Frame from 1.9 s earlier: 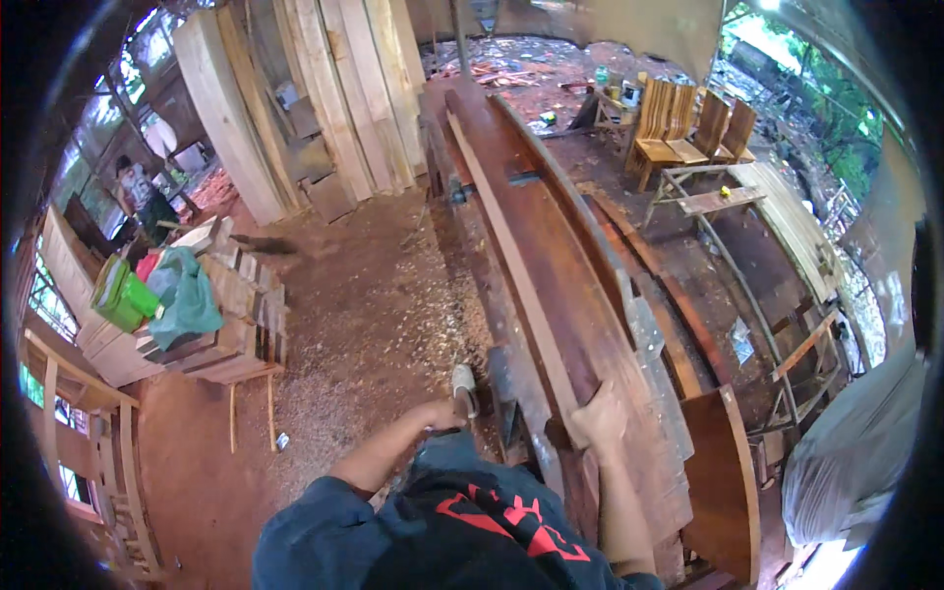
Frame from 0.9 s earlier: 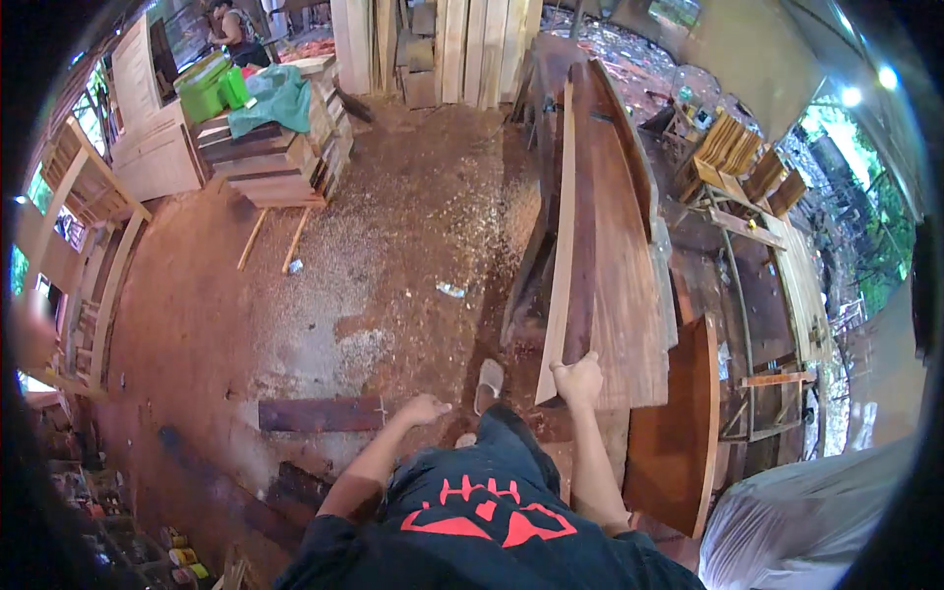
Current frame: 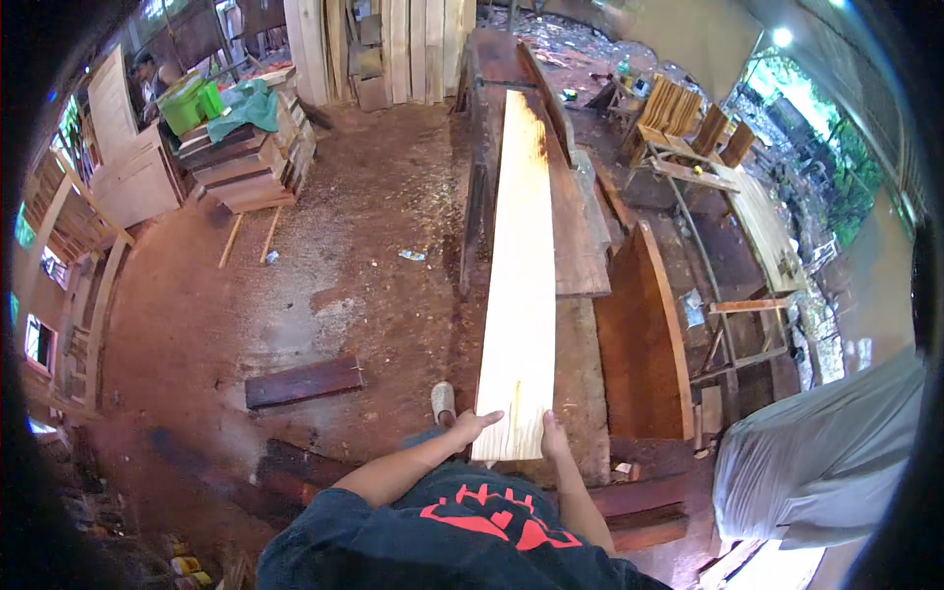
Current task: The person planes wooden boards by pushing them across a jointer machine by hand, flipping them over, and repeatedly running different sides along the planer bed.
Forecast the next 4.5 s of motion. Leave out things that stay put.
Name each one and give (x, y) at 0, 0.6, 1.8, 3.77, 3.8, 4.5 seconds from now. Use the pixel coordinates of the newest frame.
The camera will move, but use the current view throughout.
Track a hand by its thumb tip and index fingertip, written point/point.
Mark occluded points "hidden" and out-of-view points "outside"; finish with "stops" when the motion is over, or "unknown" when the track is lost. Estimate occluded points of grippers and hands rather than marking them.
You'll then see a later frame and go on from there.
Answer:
long wooden board with pale face and dark edge: (521, 273) (535, 281) (573, 284) (551, 224) (550, 222) (545, 203)
left hand: (503, 408)/(497, 414) (524, 408)/(504, 415) (557, 417)/(541, 424) (549, 195)/(553, 181) (548, 194)/(552, 180) (542, 177)/(547, 163)
right hand: (549, 407)/(544, 413) (530, 448)/(542, 421) (589, 434)/(608, 418) (591, 393)/(568, 365) (589, 394)/(566, 367) (583, 367)/(558, 347)

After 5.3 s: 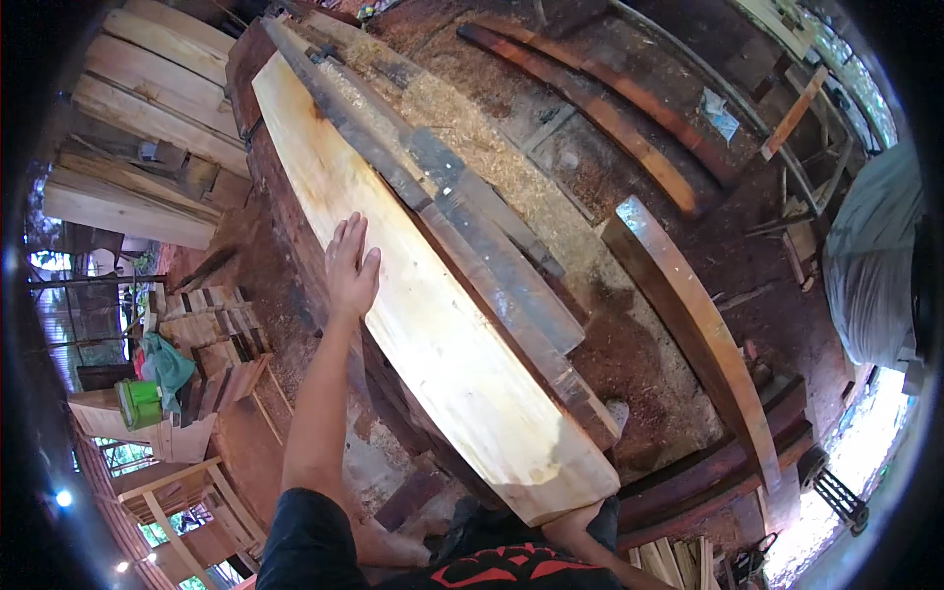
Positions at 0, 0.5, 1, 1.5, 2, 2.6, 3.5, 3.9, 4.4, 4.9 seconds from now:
long wooden board with pale face and dark edge: (406, 295) (399, 274) (390, 252) (371, 218) (350, 186) (329, 157) (305, 120) (298, 109) (291, 104) (285, 94)
left hand: (375, 246)/(363, 215) (375, 217)/(360, 187) (375, 207)/(359, 179) (359, 174)/(346, 150) (344, 150)/(333, 130) (328, 124)/(319, 108) (301, 97)/(299, 85) (296, 91)/(296, 80) (292, 84)/(292, 74) (287, 74)/(287, 65)
right hand: (607, 482)/(572, 453) (587, 474)/(619, 452) (524, 470)/(534, 442) (506, 436)/(512, 407) (478, 398)/(485, 369) (436, 346)/(440, 315) (385, 266)/(390, 246) (363, 242)/(369, 223) (345, 221)/(352, 203) (331, 194)/(335, 178)

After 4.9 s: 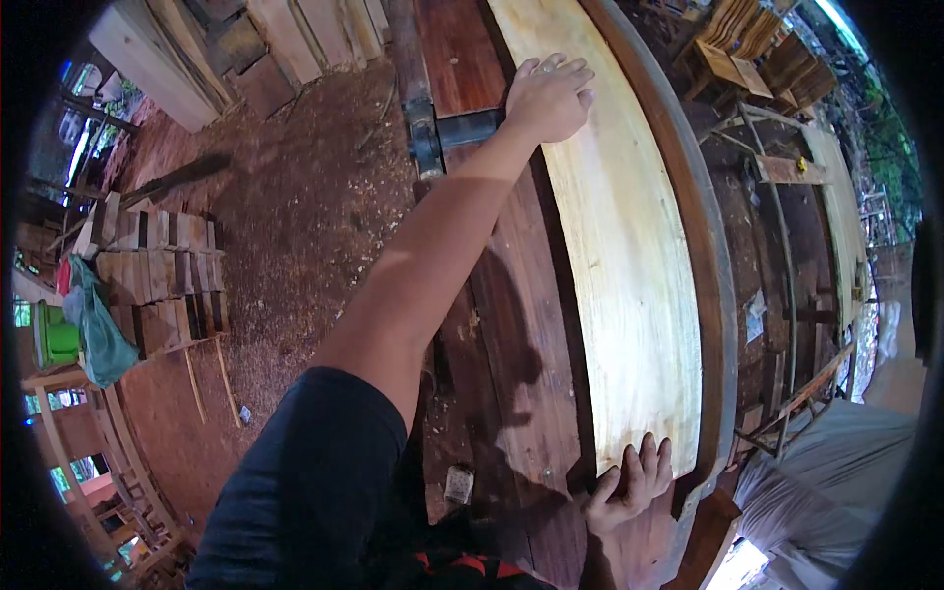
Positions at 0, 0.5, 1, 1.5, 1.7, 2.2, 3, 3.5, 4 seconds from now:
long wooden board with pale face and dark edge: (605, 162) (579, 96) (604, 123) (595, 156) (596, 159) (583, 112) (552, 40) outside outside
left hand: (589, 88)/(588, 67) (567, 39)/(566, 21) (517, 188)/(500, 154) (480, 300)/(448, 297) (481, 302)/(451, 301) (503, 314)/(454, 303) (505, 328)/(453, 309) (508, 338)/(455, 317) (519, 352)/(462, 326)
right hand: (618, 464)/(632, 442) (615, 396)/(632, 372) (627, 357)/(634, 332) (618, 315)/(644, 277) (614, 299)/(639, 261) (601, 229)/(624, 195) (565, 106)/(584, 86) (536, 48)/(552, 38) (395, 44)/(422, 25)

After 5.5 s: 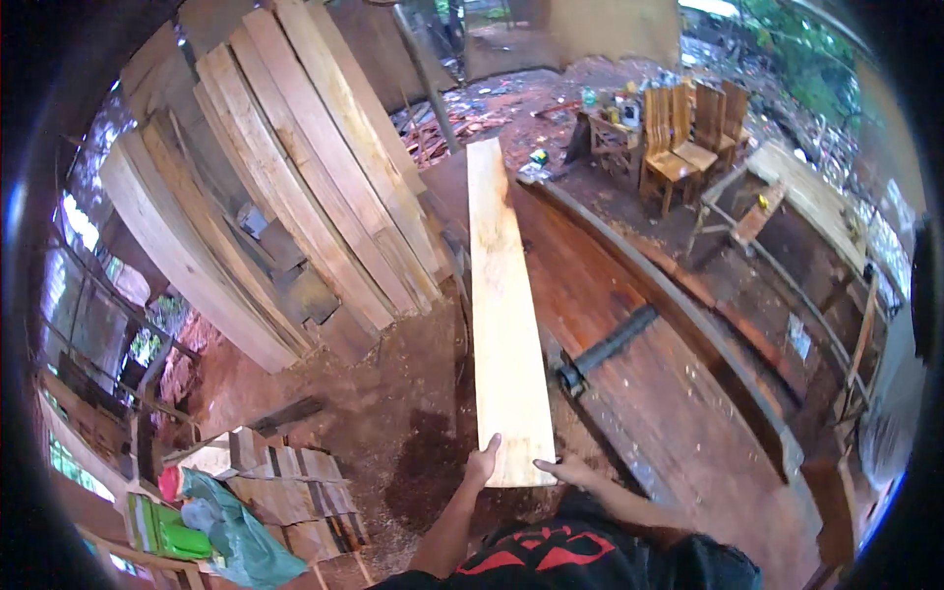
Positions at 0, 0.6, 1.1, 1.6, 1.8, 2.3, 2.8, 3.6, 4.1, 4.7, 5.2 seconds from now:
long wooden board with pale face and dark edge: (506, 302) (533, 393) (609, 483) (675, 559) outside outside outside (786, 558) (733, 492) (655, 366) (572, 275)
left hand: (496, 428)/(484, 448) (510, 518)/(532, 516) outside outside outside outside (800, 586)/outside (723, 584)/outside (734, 580)/outside (666, 503)/(650, 512) (672, 517)/(649, 524)
right hand: (542, 456)/(557, 443) (549, 547)/(555, 536) outside outside outside outside unknown

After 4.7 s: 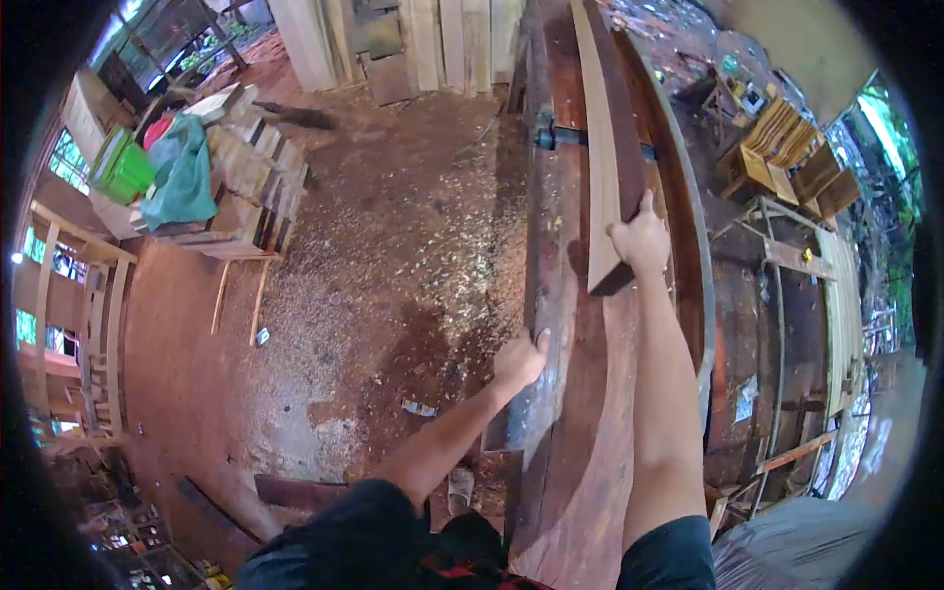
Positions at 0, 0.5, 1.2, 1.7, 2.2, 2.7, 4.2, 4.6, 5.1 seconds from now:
long wooden board with pale face and dark edge: (615, 133) (590, 60) (597, 58) (635, 261) (593, 443) (627, 390) (696, 336) (692, 280) (667, 197)
left hand: (547, 326)/(526, 331) (543, 353)/(516, 352) (555, 340)/(536, 350) (553, 295)/(544, 295) (646, 468)/(611, 430) (676, 377)/(645, 340) (714, 283)/(682, 237) (696, 216)/(661, 173) (676, 148)/(642, 125)
right hand: (619, 220)/(653, 186) (601, 104)/(625, 85) (609, 116)/(634, 117) (578, 514)/(622, 501) outside outside (642, 524)/(686, 493) (665, 456)/(700, 423) (688, 344)/(703, 321)

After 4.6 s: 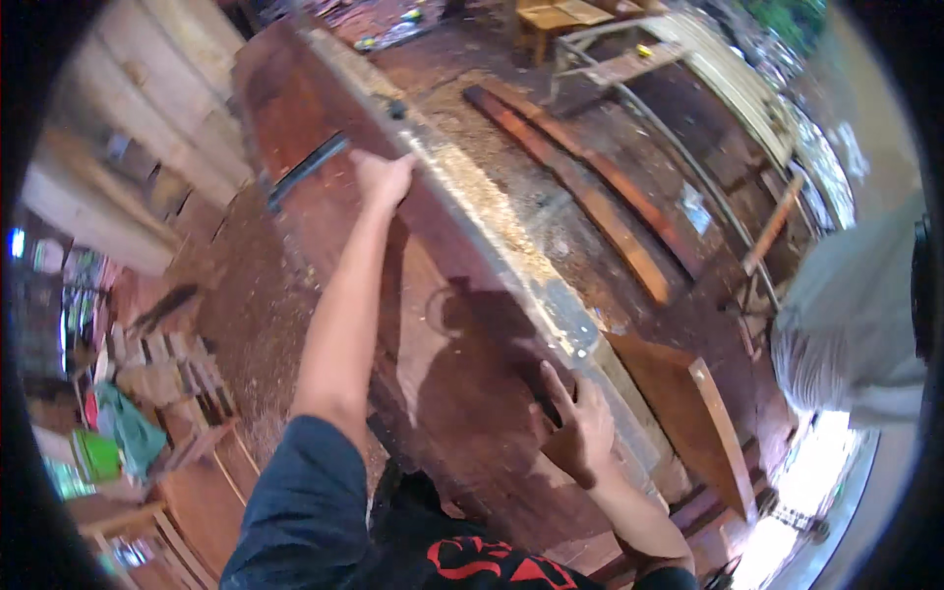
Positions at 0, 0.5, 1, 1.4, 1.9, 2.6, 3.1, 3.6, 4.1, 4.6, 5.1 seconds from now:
long wooden board with pale face and dark edge: (432, 229) (367, 173) (340, 105) (327, 81) (302, 76) (285, 148) (407, 407) (469, 439) (409, 383) (380, 344) (390, 345)
left hand: (417, 153)/(361, 149) (363, 111)/(332, 118) (341, 271)/(334, 286) (343, 274)/(333, 292) (349, 274)/(333, 294) (341, 296)/(337, 303) (352, 313)/(340, 309) (465, 378)/(412, 339) (364, 270)/(329, 231) (276, 158)/(266, 171) (326, 304)/(332, 327)
right hand: (541, 409)/(550, 359) (471, 295)/(468, 260) (404, 146)/(406, 119) (364, 73)/(370, 58) (340, 65)/(348, 43) (350, 209)/(354, 161) outside/(624, 576) outside outside/(653, 589) (565, 567)/(595, 540) (532, 545)/(555, 509)

